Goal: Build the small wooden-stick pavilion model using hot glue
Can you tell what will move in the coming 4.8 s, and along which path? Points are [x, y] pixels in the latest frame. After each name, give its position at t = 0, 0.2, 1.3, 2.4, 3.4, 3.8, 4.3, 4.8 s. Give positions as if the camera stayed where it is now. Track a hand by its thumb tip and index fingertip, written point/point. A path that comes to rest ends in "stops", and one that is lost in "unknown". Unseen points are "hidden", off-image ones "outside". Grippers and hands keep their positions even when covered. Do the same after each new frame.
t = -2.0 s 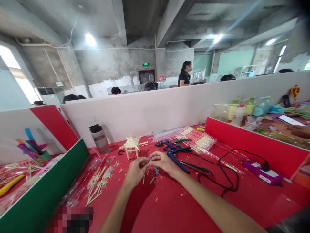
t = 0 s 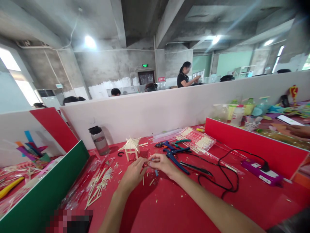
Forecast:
left hand: [134, 165]/[136, 162] [133, 166]/[136, 162] [134, 166]/[137, 162] [128, 174]/[133, 174] [135, 162]/[133, 161] stops

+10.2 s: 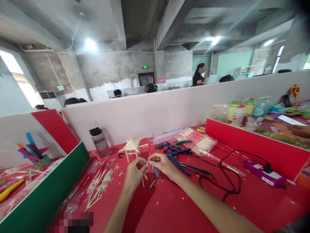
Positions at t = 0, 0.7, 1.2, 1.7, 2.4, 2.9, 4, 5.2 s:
right hand: [135, 161]/[135, 159] [136, 160]/[136, 158] [135, 161]/[136, 158] [134, 160]/[135, 160] [135, 159]/[136, 158] [135, 158]/[135, 157] [138, 158]/[139, 158] [157, 153]/[159, 147]

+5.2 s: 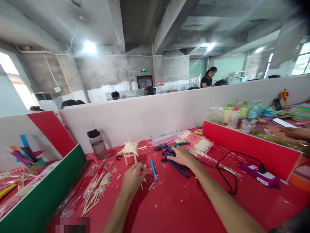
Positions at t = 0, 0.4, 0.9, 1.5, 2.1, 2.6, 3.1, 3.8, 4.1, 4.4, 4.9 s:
blue-handled cutting pliers: [174, 164] [172, 161] [161, 152] [149, 163] [149, 169] [146, 164] stops
short wooden stick piece: [145, 166] [145, 167] [145, 166] [144, 167] [141, 159] stops
left hand: [128, 168]/[129, 170] [128, 169]/[129, 172] [129, 167]/[130, 169] [126, 168]/[129, 169] [126, 162]/[127, 163] [125, 161]/[126, 163] [127, 160]/[127, 162] [128, 159]/[128, 166] stops
right hand: [155, 155]/[158, 149] [158, 161]/[158, 154] [145, 146]/[143, 149] [136, 156]/[133, 158] [136, 163]/[131, 161] [137, 165]/[132, 161] [138, 165]/[133, 160] [138, 166]/[131, 162] [138, 166]/[132, 163] stops

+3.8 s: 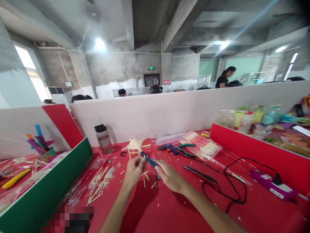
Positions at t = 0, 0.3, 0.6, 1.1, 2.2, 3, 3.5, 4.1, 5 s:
blue-handled cutting pliers: [152, 162] [151, 162] [151, 162] [152, 162] [153, 160] [153, 159] [153, 159] [154, 159] [163, 154]
right hand: [142, 164]/[135, 159] [142, 165]/[136, 161] [142, 164]/[136, 161] [142, 164]/[135, 162] [143, 161]/[140, 160] [143, 161]/[142, 163] [143, 161]/[142, 162] [143, 161]/[143, 164] [148, 156]/[151, 150]

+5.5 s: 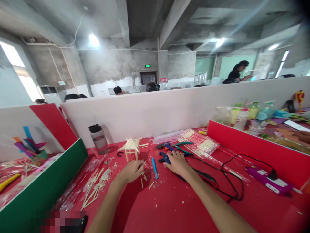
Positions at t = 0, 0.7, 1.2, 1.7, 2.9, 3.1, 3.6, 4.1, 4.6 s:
short wooden stick piece: [145, 162] [147, 168] [152, 166] [152, 166] [151, 158] stops
left hand: [130, 164]/[128, 170] [128, 171]/[133, 171] [127, 171]/[128, 172] [129, 168]/[130, 170] [136, 158]/[136, 159] [137, 158]/[137, 160] stops
right hand: [151, 161]/[153, 153] [135, 166]/[134, 169] [140, 165]/[140, 166] [141, 165]/[139, 167] [140, 158]/[139, 157] [139, 158]/[140, 156] [141, 157]/[140, 157] [141, 158]/[140, 156] [140, 158]/[142, 158]

